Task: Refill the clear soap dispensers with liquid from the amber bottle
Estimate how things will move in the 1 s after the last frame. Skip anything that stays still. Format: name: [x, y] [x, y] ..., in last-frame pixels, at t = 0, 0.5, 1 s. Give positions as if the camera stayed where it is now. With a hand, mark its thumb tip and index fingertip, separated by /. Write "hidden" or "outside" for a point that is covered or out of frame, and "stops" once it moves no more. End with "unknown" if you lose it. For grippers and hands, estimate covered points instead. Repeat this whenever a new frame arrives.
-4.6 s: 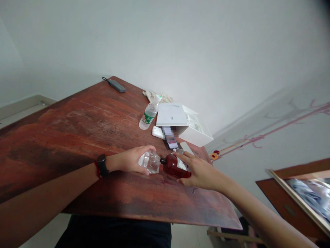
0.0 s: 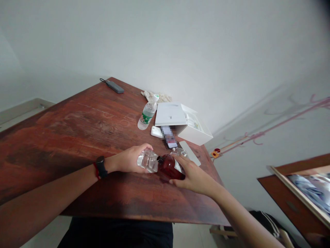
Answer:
clear square soap dispenser bottle: [148, 161] [148, 153] [145, 148]
amber bottle: [171, 168] [170, 155] [166, 157]
left hand: [151, 174]/[153, 154] [148, 165]/[148, 145] [144, 158]/[143, 139]
right hand: [171, 181]/[168, 157] [164, 165]/[172, 145] [160, 169]/[170, 148]

